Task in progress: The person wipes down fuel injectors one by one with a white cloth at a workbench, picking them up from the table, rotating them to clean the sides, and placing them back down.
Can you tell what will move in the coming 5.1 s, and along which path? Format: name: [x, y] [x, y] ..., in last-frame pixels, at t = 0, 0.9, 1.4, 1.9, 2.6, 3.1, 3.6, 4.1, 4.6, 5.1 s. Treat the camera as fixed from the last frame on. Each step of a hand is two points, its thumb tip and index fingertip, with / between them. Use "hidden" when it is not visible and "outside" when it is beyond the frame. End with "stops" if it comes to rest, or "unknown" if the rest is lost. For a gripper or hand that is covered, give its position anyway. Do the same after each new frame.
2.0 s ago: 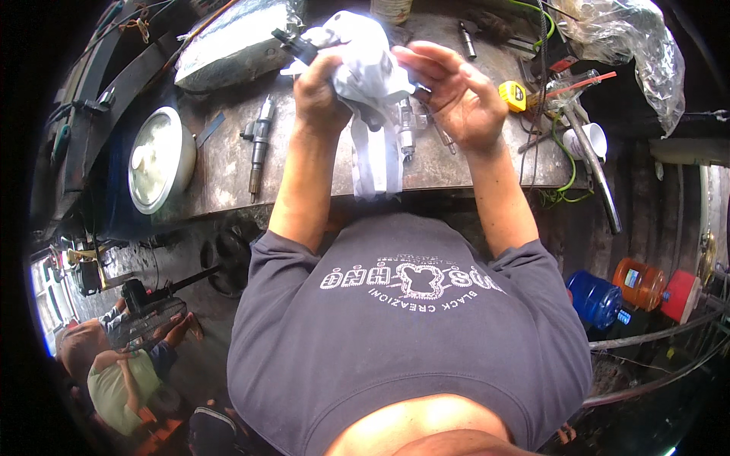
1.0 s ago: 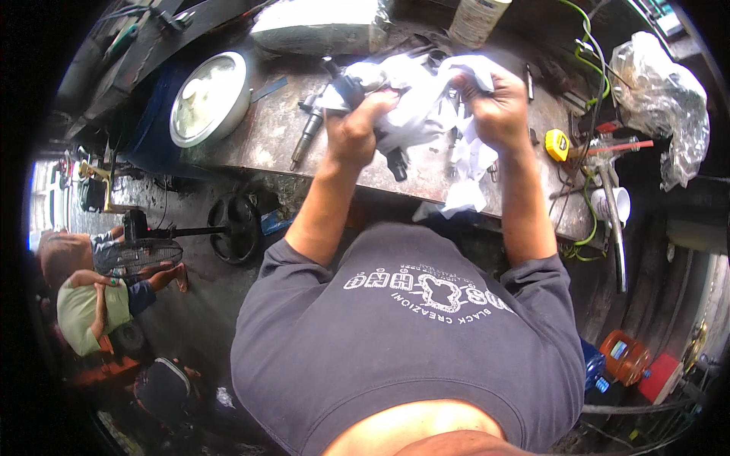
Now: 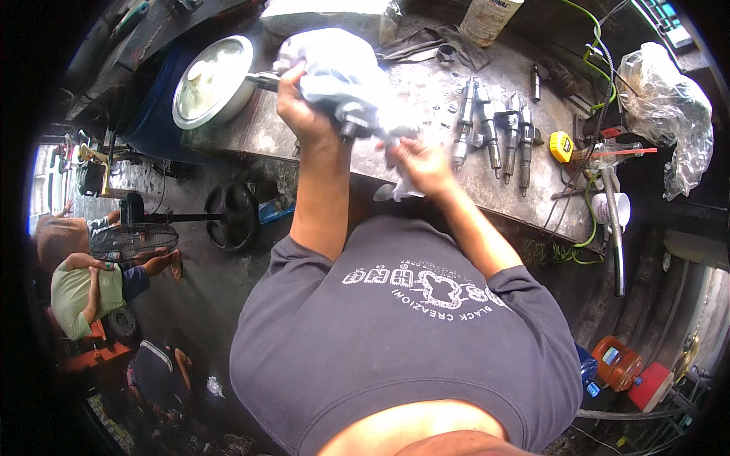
dark metal fuel injector: [324, 104] [354, 116] [382, 99] [394, 108] [441, 163] [435, 150] [428, 136] [422, 122] hidden hidden
white cloth: [348, 82] [399, 127] [417, 116] [431, 112] [410, 112] [430, 123] [457, 106] [388, 109] [410, 135] [412, 142]
left hand: [298, 73]/[320, 57] [378, 107]/[383, 96] [407, 96]/[413, 91] [426, 106]/[430, 98] [407, 102]/[411, 77] [422, 101]/[432, 89] [460, 97]/[471, 89] [407, 107]/[422, 109] [422, 137]/[434, 135] [419, 148]/[432, 142]
right hand: [389, 151]/[383, 142] [394, 203]/[378, 164] [387, 165]/[388, 134] [407, 196]/[396, 171] [449, 235]/[408, 188] [436, 195]/[431, 176] [435, 182]/[443, 146] [457, 185]/[465, 144] [457, 191]/[481, 142] [463, 192]/[488, 151]

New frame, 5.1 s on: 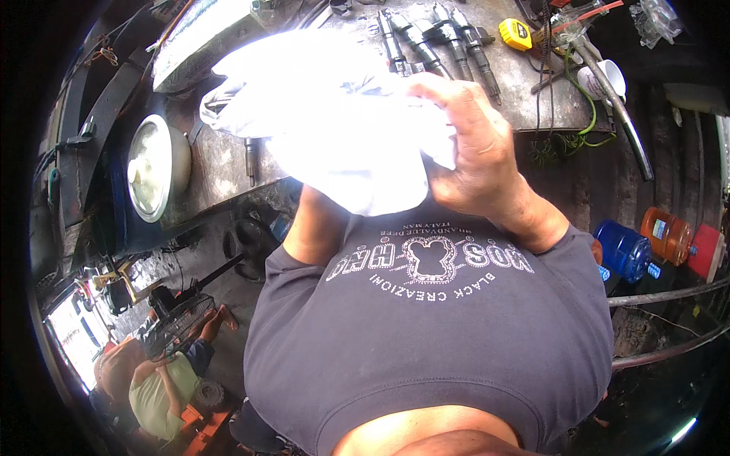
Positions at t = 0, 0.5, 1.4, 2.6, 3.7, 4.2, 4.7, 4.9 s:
dark metal fuel injector: hidden hidden hidden [304, 106] [299, 132] [299, 125] [303, 110] [303, 111]
white cloth: [331, 120] [325, 115] [330, 112] [321, 112] [302, 148] [301, 145] [309, 129] [309, 127]
left hand: [350, 117]/[362, 102] [323, 113]/[327, 95] [351, 127]/[358, 102] [339, 110]/[320, 90] [326, 129]/[328, 100] [326, 126]/[326, 96] [301, 117]/[297, 89] [307, 119]/[301, 88]
right hand: [410, 145]/[406, 89] [409, 171]/[402, 141] [426, 158]/[413, 146] [422, 63]/[410, 41] [405, 133]/[399, 108] [402, 121]/[392, 108] [421, 104]/[420, 84] [414, 122]/[410, 76]

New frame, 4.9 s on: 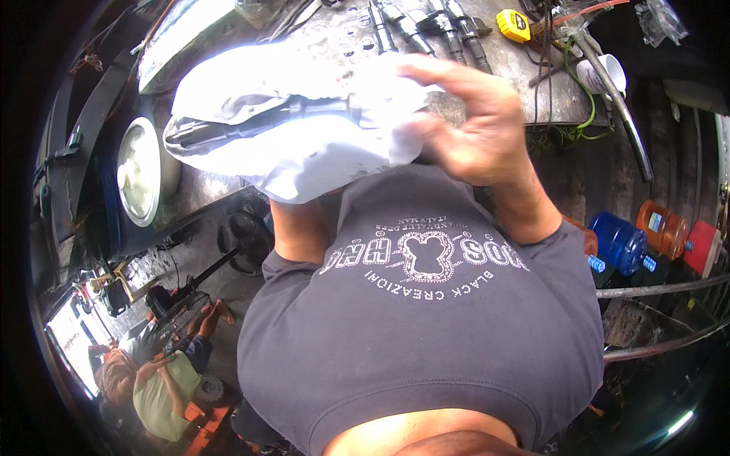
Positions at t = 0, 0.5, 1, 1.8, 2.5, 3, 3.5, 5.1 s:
dark metal fuel injector: [291, 109] [295, 88] [337, 47] [426, 23] [429, 35] [405, 46] [424, 43] [363, 74]
white cloth: [297, 128] [296, 118] [303, 102] [360, 116] [330, 113] [335, 133] [344, 134] [352, 139]
left hand: [295, 118]/[288, 85] [327, 101]/[318, 65] [321, 83]/[303, 58] [396, 122]/[378, 75] [346, 94]/[329, 36] [368, 107]/[349, 66] [401, 170]/[399, 128] [347, 98]/[350, 60]
right hand: [407, 122]/[403, 73] [387, 138]/[372, 101] [377, 113]/[376, 89] [470, 84]/[435, 89] [476, 114]/[437, 88] [481, 114]/[418, 102] [495, 122]/[441, 113] [458, 141]/[389, 107]

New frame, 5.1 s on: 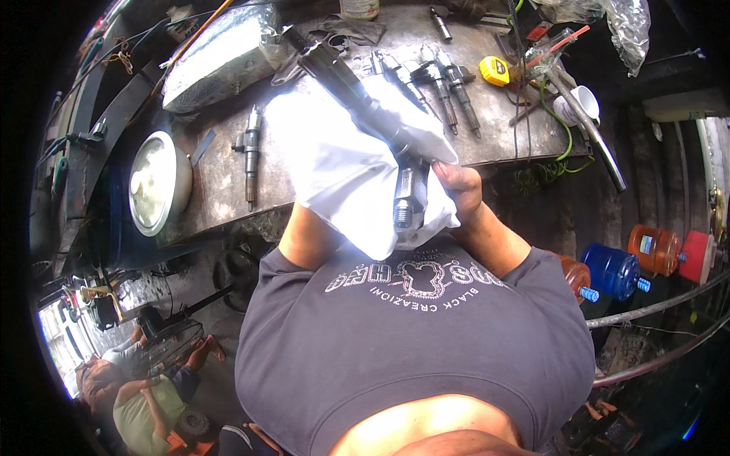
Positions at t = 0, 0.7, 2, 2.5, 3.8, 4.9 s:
dark metal fuel injector: [367, 112] [351, 109] [400, 139] [410, 148] [408, 132] [425, 126]
white cloth: [356, 165] [363, 154] [330, 141] [341, 157] [329, 156] [351, 156]
left hand: [353, 132]/[356, 101] [401, 163]/[408, 134] [298, 142]/[337, 88] [332, 145]/[341, 133] [307, 141]/[319, 109] [337, 142]/[363, 105]
right hand: [442, 164]/[387, 140] [410, 173]/[418, 135] [432, 192]/[432, 156] [468, 186]/[473, 159] [473, 197]/[473, 169] [495, 193]/[445, 168]

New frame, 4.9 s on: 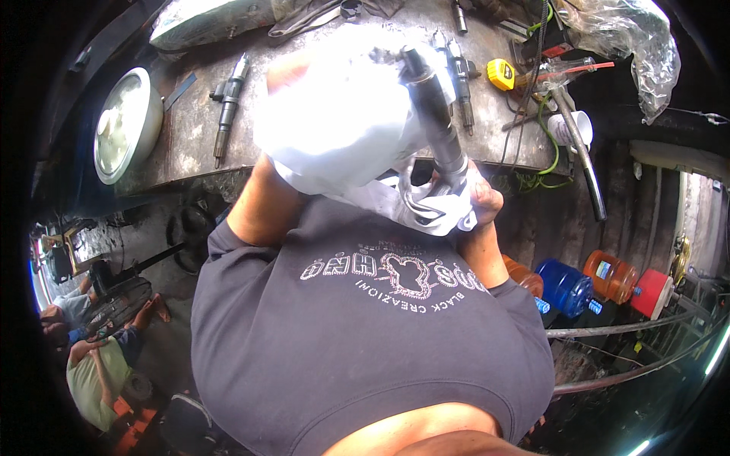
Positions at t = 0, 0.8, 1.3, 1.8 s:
dark metal fuel injector: [431, 112] [410, 151] [399, 156] [403, 139]
white cloth: [344, 125] [320, 155] [317, 170] [315, 150]
left hand: [339, 107]/[373, 73] [321, 110]/[335, 95] [322, 134]/[326, 113] [309, 105]/[316, 88]
right hand: [483, 195]/[436, 159] [474, 212]/[468, 181] [462, 209]/[476, 176] [464, 195]/[477, 165]

